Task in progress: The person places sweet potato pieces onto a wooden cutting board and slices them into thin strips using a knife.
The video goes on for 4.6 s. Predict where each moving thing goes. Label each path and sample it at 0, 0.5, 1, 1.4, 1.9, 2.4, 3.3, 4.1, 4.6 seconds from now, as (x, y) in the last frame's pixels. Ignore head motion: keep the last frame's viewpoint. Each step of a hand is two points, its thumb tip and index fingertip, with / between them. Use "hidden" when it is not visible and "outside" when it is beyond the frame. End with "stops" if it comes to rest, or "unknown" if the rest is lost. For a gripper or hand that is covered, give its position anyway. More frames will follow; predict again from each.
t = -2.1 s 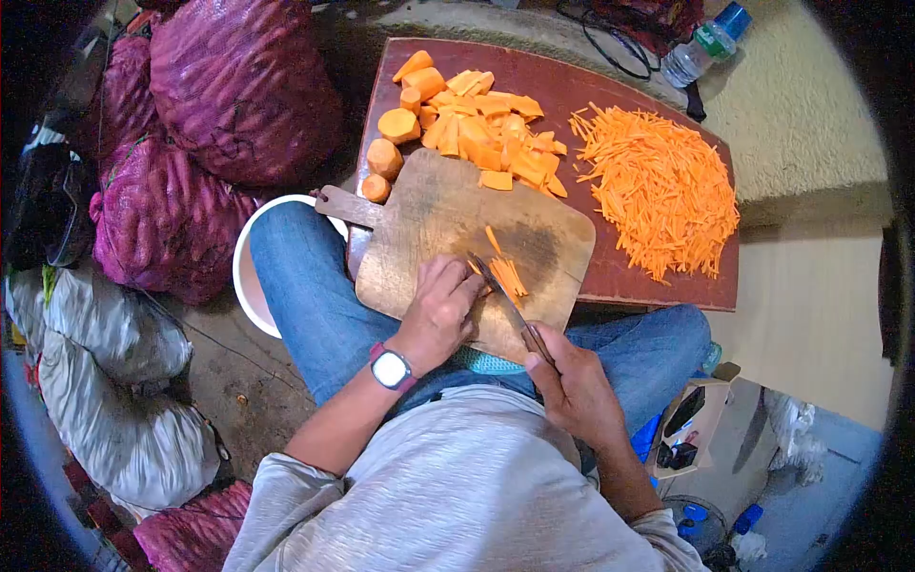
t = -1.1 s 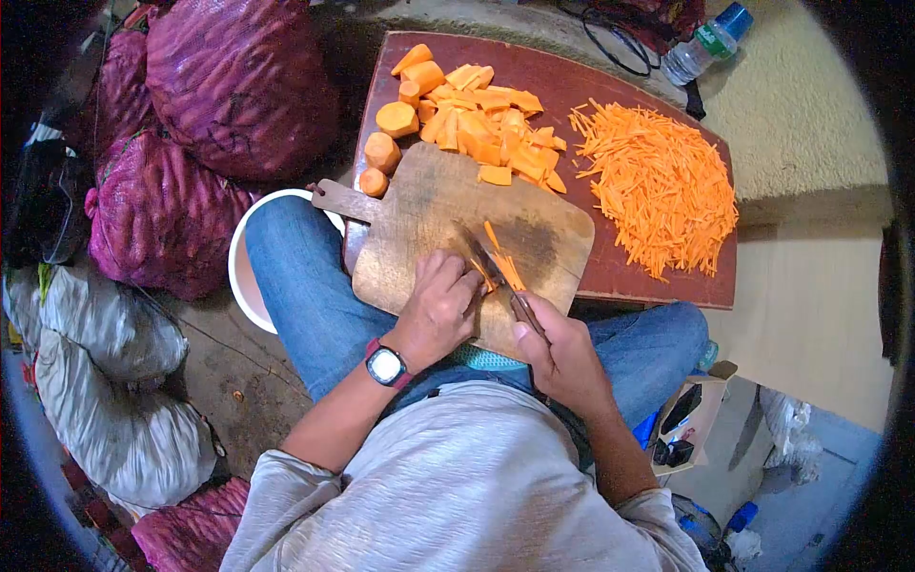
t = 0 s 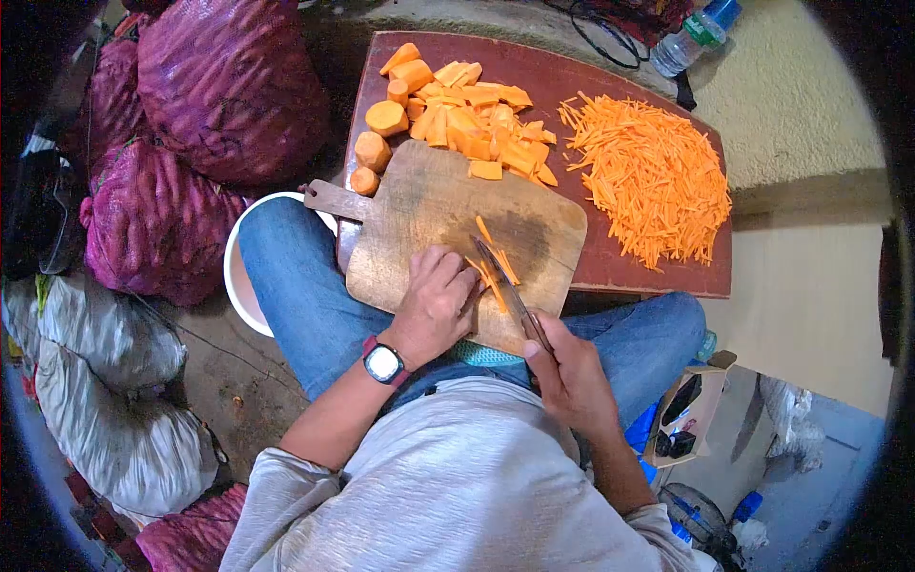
kitchen knife: (512, 297) (515, 297) (523, 291) (523, 297) (510, 290) (516, 289) (506, 258) (514, 307) (521, 311)
small bunch of sweet potato strips: (496, 269) (500, 270) (498, 285) (508, 267) (509, 266) (509, 264) (510, 266) (511, 254) (525, 260)
left hand: (478, 294)/(478, 275) (482, 291)/(478, 277) (484, 288)/(484, 275) (483, 289)/(486, 270) (480, 293)/(488, 270) (481, 291)/(486, 271) (489, 292)/(489, 267) (500, 276)/(501, 223) (536, 286)/(536, 231)
right hand: (528, 346)/(529, 315) (535, 340)/(533, 313) (545, 326)/(534, 305) (543, 336)/(537, 307) (520, 338)/(521, 305) (530, 332)/(527, 301) (519, 305)/(516, 270) (516, 347)/(525, 328) (529, 346)/(531, 323)

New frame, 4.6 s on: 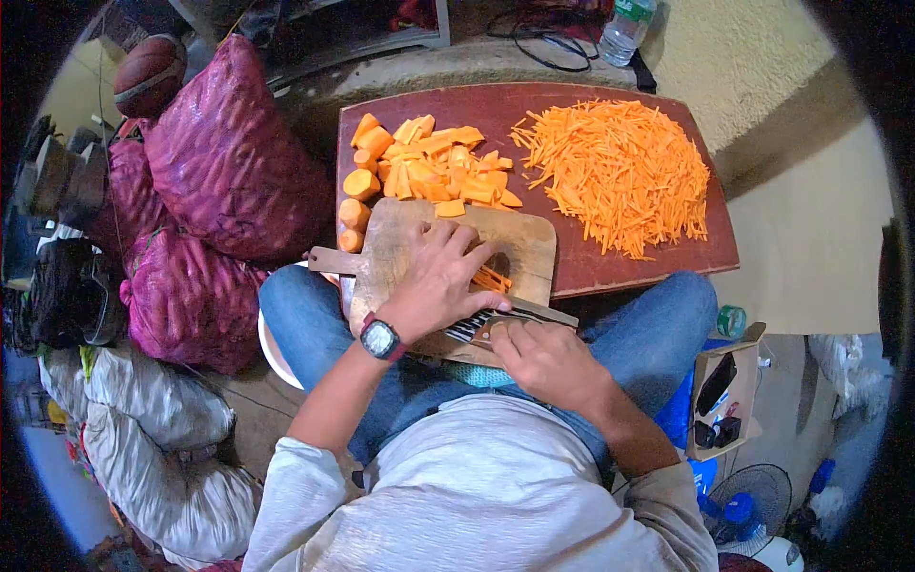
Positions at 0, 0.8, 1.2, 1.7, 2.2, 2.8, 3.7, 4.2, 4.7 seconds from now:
kitchen knife: (493, 325) (468, 338) (491, 281) (579, 189) (559, 210) (553, 218) (550, 228) (525, 261) (513, 273)
left hand: (504, 300)/(492, 250) (456, 237)/(444, 222) (425, 224)/(414, 215) (452, 241)/(445, 233) (475, 255)/(472, 242) (474, 187)/(475, 162) (467, 200)/(462, 191) (451, 263)/(448, 251) (426, 229)/(421, 214)
right hand: (507, 355)/(504, 334) (496, 380)/(497, 354) (513, 325)/(511, 290) (596, 203)/(603, 179) (569, 248)/(575, 211) (565, 257)/(569, 219) (563, 262)/(563, 253) (540, 289)/(533, 264) (531, 308)/(527, 279)

